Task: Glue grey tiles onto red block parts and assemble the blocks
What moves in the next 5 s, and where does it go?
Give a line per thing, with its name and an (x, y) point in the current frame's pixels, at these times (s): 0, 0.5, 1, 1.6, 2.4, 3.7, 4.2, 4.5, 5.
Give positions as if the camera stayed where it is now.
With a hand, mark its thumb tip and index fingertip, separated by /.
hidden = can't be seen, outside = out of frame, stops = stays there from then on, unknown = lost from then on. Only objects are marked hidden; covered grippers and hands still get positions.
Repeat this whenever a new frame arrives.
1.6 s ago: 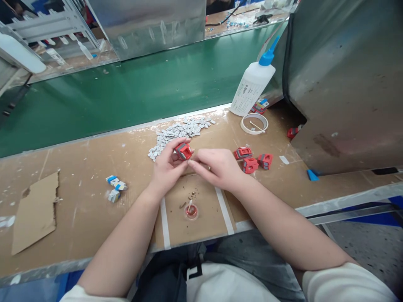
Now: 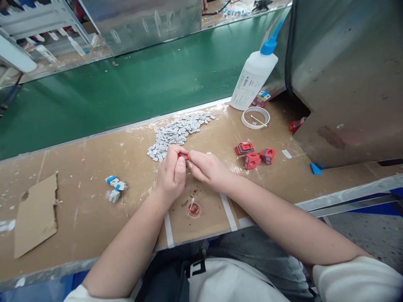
red block with grey tiles: (183, 157) (171, 151) (172, 154) (181, 158) (188, 160) stops
thin glue applicator swab: (192, 203) (191, 204) (193, 196) (196, 185) (198, 155) (199, 154) (198, 157) (198, 160) (199, 155)
left hand: (181, 158)/(185, 154) (166, 141)/(170, 143) (166, 132)/(176, 143) (182, 142)/(185, 149) (189, 145)/(190, 152) stops
right hand: (186, 164)/(191, 169) (192, 203)/(206, 203) (188, 205)/(199, 210) (189, 174)/(211, 178) (196, 147)/(207, 157) (198, 144)/(214, 155) (195, 147)/(214, 157) (193, 150)/(213, 159) (196, 146)/(213, 157)

